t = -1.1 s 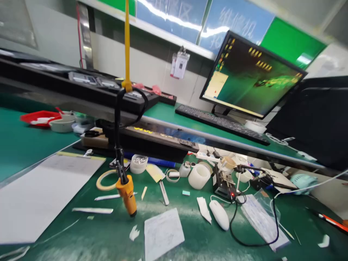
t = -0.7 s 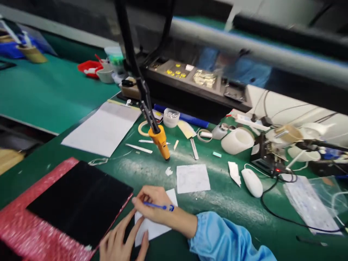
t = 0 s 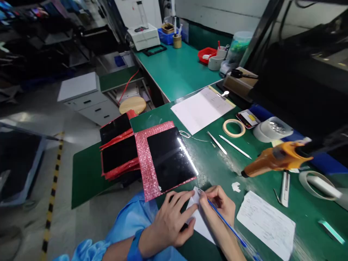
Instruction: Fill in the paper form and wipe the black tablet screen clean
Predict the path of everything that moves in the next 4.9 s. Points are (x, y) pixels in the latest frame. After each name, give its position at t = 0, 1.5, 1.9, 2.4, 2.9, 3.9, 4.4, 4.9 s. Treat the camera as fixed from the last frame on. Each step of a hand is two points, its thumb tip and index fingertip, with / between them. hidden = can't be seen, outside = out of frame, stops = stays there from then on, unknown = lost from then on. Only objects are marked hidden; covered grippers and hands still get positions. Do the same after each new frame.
blue ballpoint pen: (227, 224) (218, 214) (218, 215) (218, 215) (220, 216) (227, 216) (229, 214) (225, 218)

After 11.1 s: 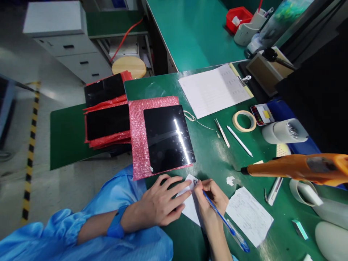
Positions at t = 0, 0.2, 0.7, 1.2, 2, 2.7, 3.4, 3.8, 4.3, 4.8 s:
blue ballpoint pen: (219, 214) (220, 214) (221, 214) (221, 216) (226, 218) (229, 215) (218, 215) (217, 215) (224, 214) (225, 217)
right hand: (198, 180)/(203, 198) (200, 180)/(205, 198) (200, 180)/(205, 199) (201, 181)/(206, 199) (203, 183)/(208, 200) (205, 182)/(211, 200) (196, 182)/(200, 199) (196, 181)/(201, 198) (203, 183)/(208, 199) (204, 183)/(208, 201)

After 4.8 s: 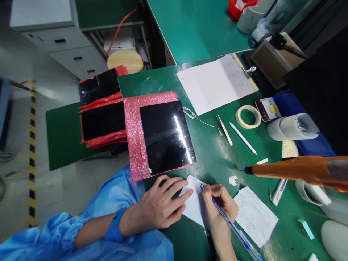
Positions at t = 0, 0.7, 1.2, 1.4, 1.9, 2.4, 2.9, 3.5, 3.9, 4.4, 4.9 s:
blue ballpoint pen: (228, 220) (230, 222) (231, 221) (230, 222) (221, 220) (220, 219) (220, 217) (220, 217) (224, 219) stops
right hand: (206, 184)/(210, 203) (207, 185)/(210, 203) (206, 184)/(211, 202) (205, 185)/(210, 204) (199, 183)/(203, 202) (200, 183)/(205, 202) (200, 183)/(205, 202) (200, 183)/(206, 202) (202, 184)/(206, 202) stops

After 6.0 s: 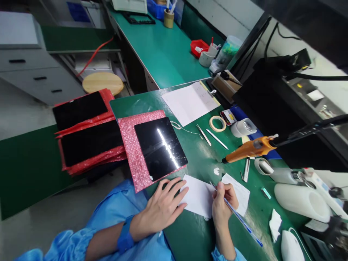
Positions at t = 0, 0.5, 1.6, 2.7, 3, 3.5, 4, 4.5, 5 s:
blue ballpoint pen: (234, 212) (234, 231) (222, 230) (231, 249) (237, 243) (239, 234) (237, 233) stops
folded white paper form: (198, 196) (193, 200) (189, 200) (197, 202) (202, 198) (199, 195) (195, 200) (190, 195) (191, 197)
left hand: (185, 199)/(188, 189) (185, 227)/(187, 203) (180, 199)/(171, 193) (178, 176)/(183, 176) (184, 198)/(201, 202) (186, 200)/(188, 203) (184, 189)/(177, 192) (175, 235)/(179, 212) (177, 221)/(181, 204)
right hand: (220, 181)/(216, 194) (232, 202)/(224, 197) (212, 206)/(212, 200) (228, 225)/(220, 218) (237, 213)/(227, 208) (239, 206)/(231, 207) (238, 205)/(231, 206) (239, 206)/(231, 206) (234, 203)/(231, 200)

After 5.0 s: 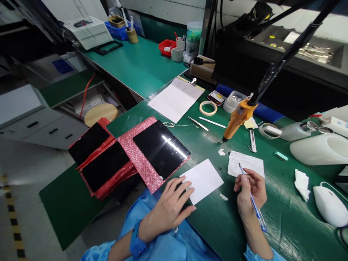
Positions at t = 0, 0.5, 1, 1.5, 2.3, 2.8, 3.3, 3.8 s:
blue ballpoint pen: (252, 197) (248, 194) (254, 204) (222, 174) (216, 171) stops
left hand: (193, 205)/(193, 190) (193, 200)/(195, 188) (193, 193)/(199, 188) (195, 188)/(196, 179) (193, 182)/(195, 178) (193, 185)/(195, 179) (192, 183)/(195, 179) (191, 182)/(194, 179)
right hand: (242, 172)/(241, 171) (237, 171)/(241, 171) (236, 174)/(233, 179) (198, 161)/(207, 169) stops

